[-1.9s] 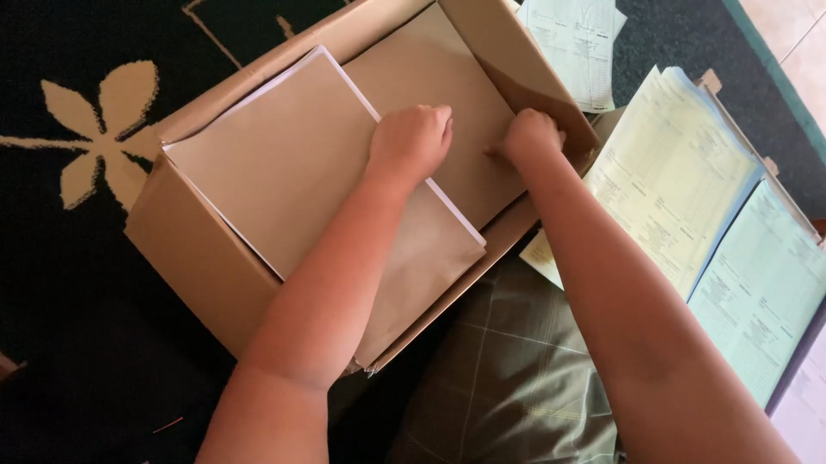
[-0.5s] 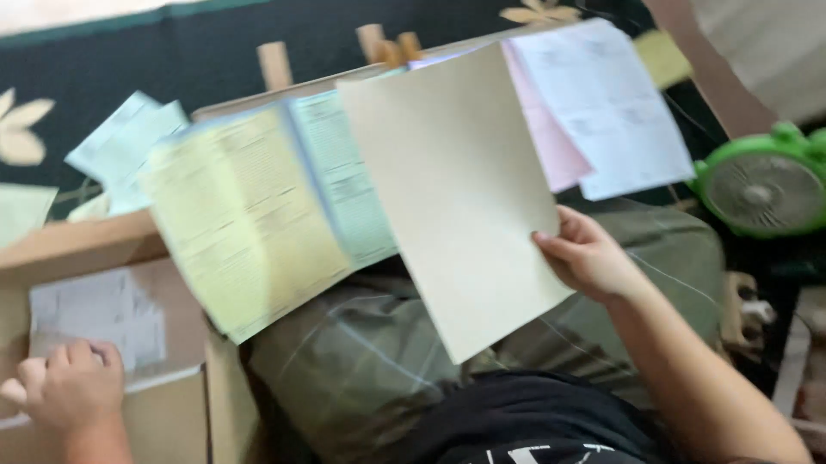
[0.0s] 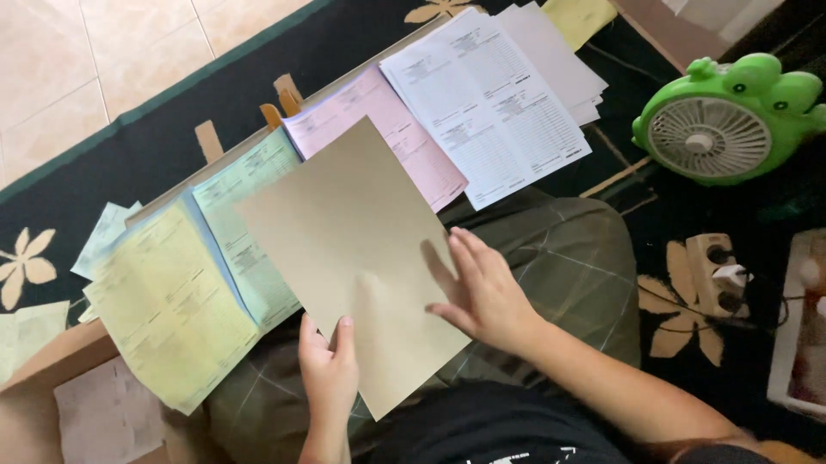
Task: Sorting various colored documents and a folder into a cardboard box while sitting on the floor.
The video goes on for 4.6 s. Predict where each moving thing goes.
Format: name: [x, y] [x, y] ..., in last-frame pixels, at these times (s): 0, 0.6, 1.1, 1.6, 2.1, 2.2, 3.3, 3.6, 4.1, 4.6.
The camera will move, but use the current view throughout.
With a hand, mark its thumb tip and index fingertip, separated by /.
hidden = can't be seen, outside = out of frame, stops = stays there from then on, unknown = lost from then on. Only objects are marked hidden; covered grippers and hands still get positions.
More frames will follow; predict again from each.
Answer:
brown cover sheet with collated forms: [361, 262] [716, 93] [496, 93] [472, 79] [357, 155] [352, 157] [304, 152] [225, 224] [233, 239] [228, 244]
left hand: [342, 319]/[337, 305] [506, 189]/[494, 169] [494, 187]/[496, 184] [423, 217]/[399, 205] [380, 251]/[378, 253] [382, 253]/[377, 258] [296, 306]/[268, 291] [291, 317]/[277, 314] [277, 320]/[277, 323] [271, 325]/[271, 328]
right hand: [430, 312]/[453, 239] [684, 145]/[701, 113] [531, 155]/[508, 145] [544, 126]/[521, 116] [401, 219]/[375, 207] [408, 212]/[378, 207] [375, 168]/[358, 165] [277, 269]/[267, 267] [303, 288]/[275, 281] [304, 303]/[271, 287]

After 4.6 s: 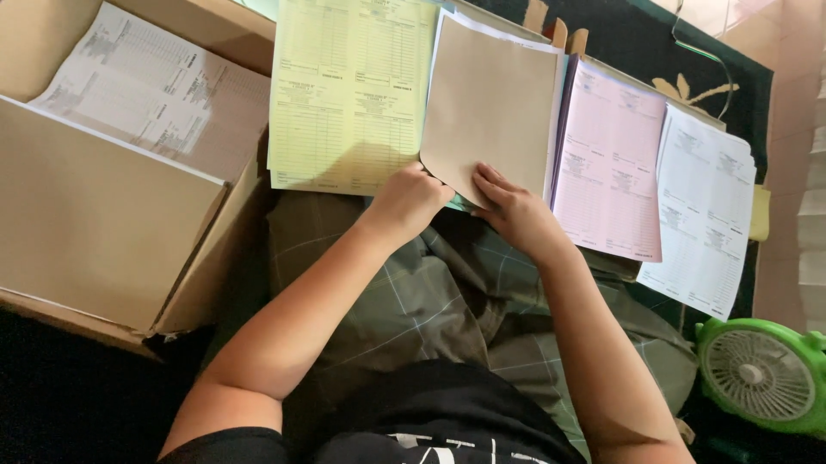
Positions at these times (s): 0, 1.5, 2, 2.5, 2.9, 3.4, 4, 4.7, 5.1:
brown cover sheet with collated forms: [490, 110] [355, 78] [803, 235] [740, 232] [779, 232] [638, 162] [650, 141] [498, 103] [355, 55]
left hand: [435, 202]/[435, 206] [305, 160]/[297, 183] [648, 268]/[665, 263] [665, 280]/[666, 284] [595, 246]/[608, 214] [553, 254]/[558, 234] [498, 203]/[497, 178] [417, 162]/[428, 142] [300, 182]/[307, 156]
right hand: [478, 215]/[469, 176] [318, 187]/[331, 145] outside [712, 297]/[709, 266] [792, 270]/[776, 265] [604, 242]/[608, 219] [676, 200]/[677, 215] [517, 179]/[520, 181] [375, 134]/[352, 108]

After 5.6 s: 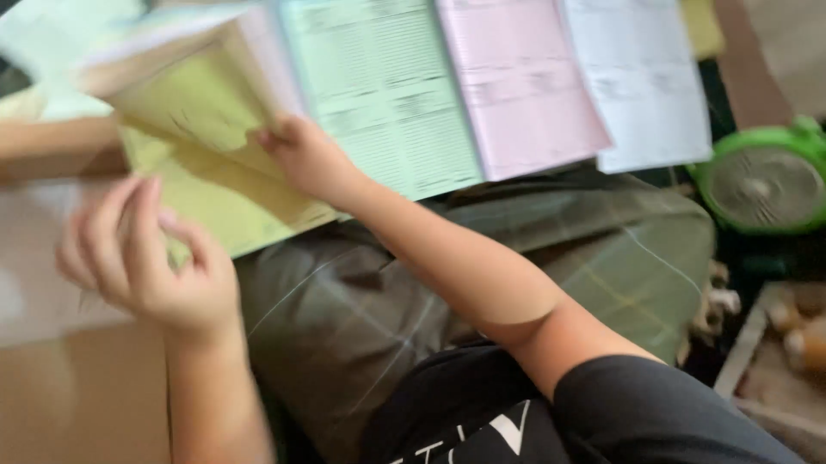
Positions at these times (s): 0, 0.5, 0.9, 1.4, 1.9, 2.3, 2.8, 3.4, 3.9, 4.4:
brown cover sheet with collated forms: [194, 77] [496, 69] [669, 64] [669, 70] [657, 69] [597, 37] [517, 46] [364, 86] [363, 61] [201, 142]
left hand: [165, 215]/[192, 176] [642, 162]/[637, 150] [623, 174]/[641, 147] [632, 163]/[634, 153] [659, 144]/[655, 144] [523, 182]/[515, 158] [492, 154]/[493, 143] [381, 215]/[366, 209] [255, 221]/[230, 190] [229, 272]/[211, 255]

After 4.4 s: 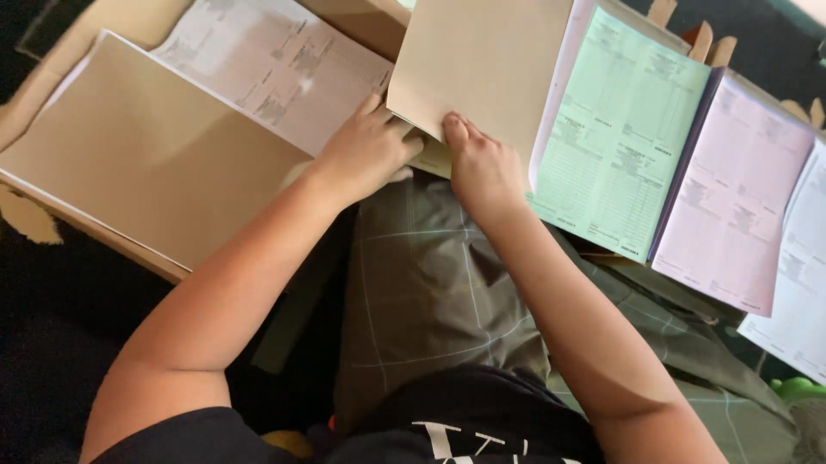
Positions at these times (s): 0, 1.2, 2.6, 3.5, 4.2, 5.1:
brown cover sheet with collated forms: [480, 62] outside outside outside outside [825, 262]
left hand: [405, 173]/[410, 150] [792, 339]/[816, 343] [757, 340]/[765, 339] [753, 332]/[791, 293] [753, 292]/[789, 243] [632, 2]/outside
right hand: [460, 146]/[450, 127] outside [820, 378]/[824, 340] [803, 363]/[803, 324] [785, 346]/[793, 318] [771, 340]/[790, 306]

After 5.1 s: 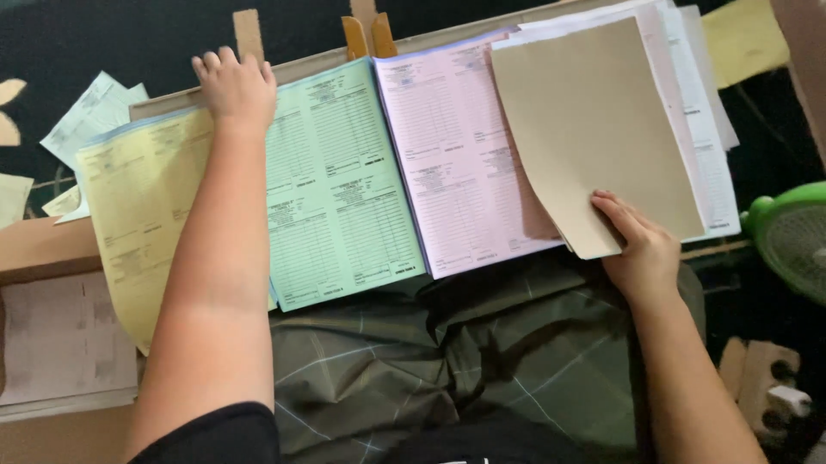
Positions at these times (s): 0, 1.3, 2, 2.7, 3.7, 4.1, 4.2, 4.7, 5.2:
brown cover sheet with collated forms: [596, 133] [669, 129] [678, 140] [685, 145] [665, 151] [640, 120] [550, 132] [468, 160] [449, 176]
left hand: [258, 63]/[254, 52] [591, 248]/[591, 249] [647, 247]/[595, 213] [635, 252]/[597, 220] [619, 223]/[611, 228] [478, 265]/[458, 229] [463, 278]/[447, 242] [448, 261]/[444, 268] [441, 259]/[443, 270]
right hand: [615, 238]/[597, 199] [647, 214]/[633, 171] [669, 227]/[653, 205] [674, 232]/[659, 211] [659, 244]/[650, 218] [689, 197]/[665, 170] [604, 191]/[572, 177] [509, 251]/[478, 230] [490, 257]/[475, 234]

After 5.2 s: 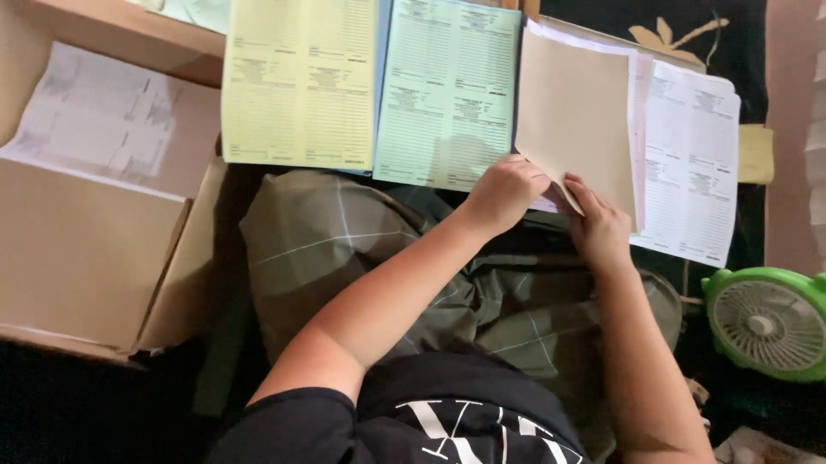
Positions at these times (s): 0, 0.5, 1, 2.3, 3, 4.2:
brown cover sheet with collated forms: [577, 122] [464, 42] [430, 82] [433, 30] [283, 51] hidden
left hand: [536, 187]/[535, 196] [407, 192]/[401, 167] [392, 175]/[389, 180] [278, 171]/[275, 128] [245, 166]/[235, 163] [658, 234]/[661, 230]
right hand: [568, 204]/[565, 182] [497, 121]/[476, 102] [447, 171]/[429, 151] [478, 85]/[458, 69] [304, 144]/[294, 136] unknown

